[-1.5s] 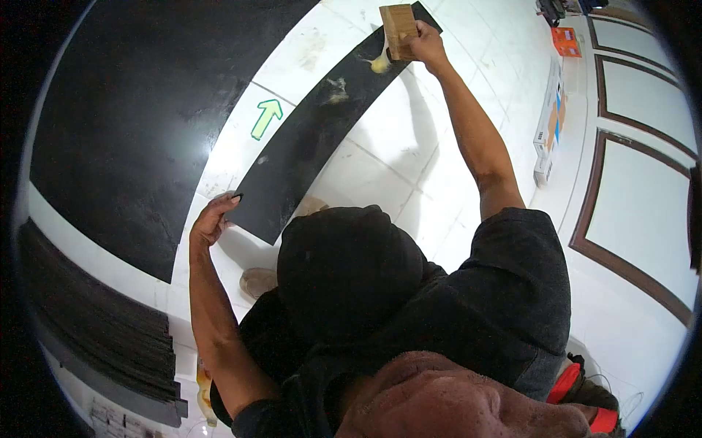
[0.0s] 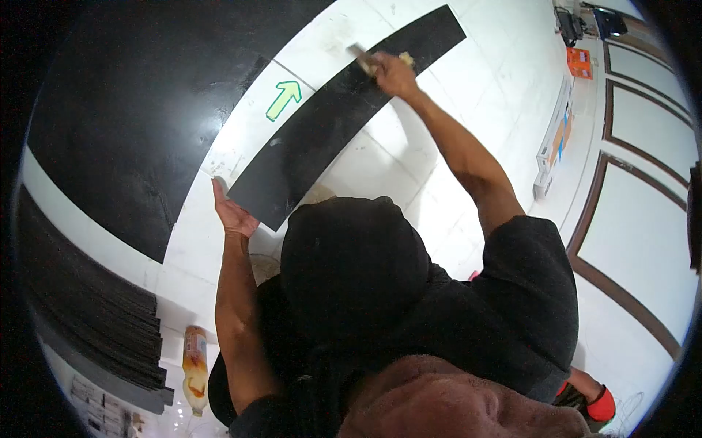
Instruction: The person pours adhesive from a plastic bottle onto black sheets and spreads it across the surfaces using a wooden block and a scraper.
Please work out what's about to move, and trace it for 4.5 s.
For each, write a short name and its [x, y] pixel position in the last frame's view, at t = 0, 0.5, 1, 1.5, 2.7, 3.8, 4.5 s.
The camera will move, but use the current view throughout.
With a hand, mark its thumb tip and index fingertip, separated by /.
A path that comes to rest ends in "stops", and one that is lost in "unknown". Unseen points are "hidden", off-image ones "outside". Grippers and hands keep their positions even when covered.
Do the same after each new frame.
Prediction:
long narrow black sheet: [327, 114] [333, 103] [336, 87] [335, 87] [325, 79] [326, 96] [332, 95]
flat wooden spreader block: [365, 60] [295, 136] [330, 96] [234, 130] [305, 133] [423, 54] [401, 68]
left hand: [216, 178]/[252, 170] [231, 173]/[252, 163] [243, 133]/[265, 116] [243, 129]/[263, 116] [208, 115]/[243, 118] [235, 186]/[238, 187] [193, 191]/[185, 188]
right hand: [377, 66]/[370, 60] [317, 135]/[302, 122] [332, 100]/[330, 91] [248, 139]/[241, 128] [322, 144]/[315, 132] [424, 64]/[427, 55] [403, 86]/[404, 72]

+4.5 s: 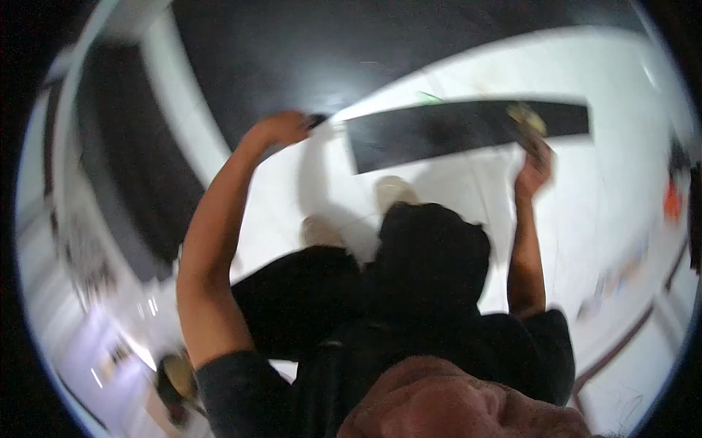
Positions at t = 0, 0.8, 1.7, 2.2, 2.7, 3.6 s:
flat wooden spreader block: [529, 129] [502, 118] [499, 106] [513, 120] [426, 124] [421, 157]
left hand: [312, 134]/[305, 129] [191, 262]/[198, 257] [226, 237]/[224, 218] [226, 233]/[225, 216] [225, 245]/[220, 226] [241, 216]/[243, 189]
right hand: [525, 145]/[530, 134] [512, 123]/[514, 112] [500, 120]/[503, 111] [519, 142]/[521, 131] [436, 136]/[432, 122] [426, 170]/[429, 163]

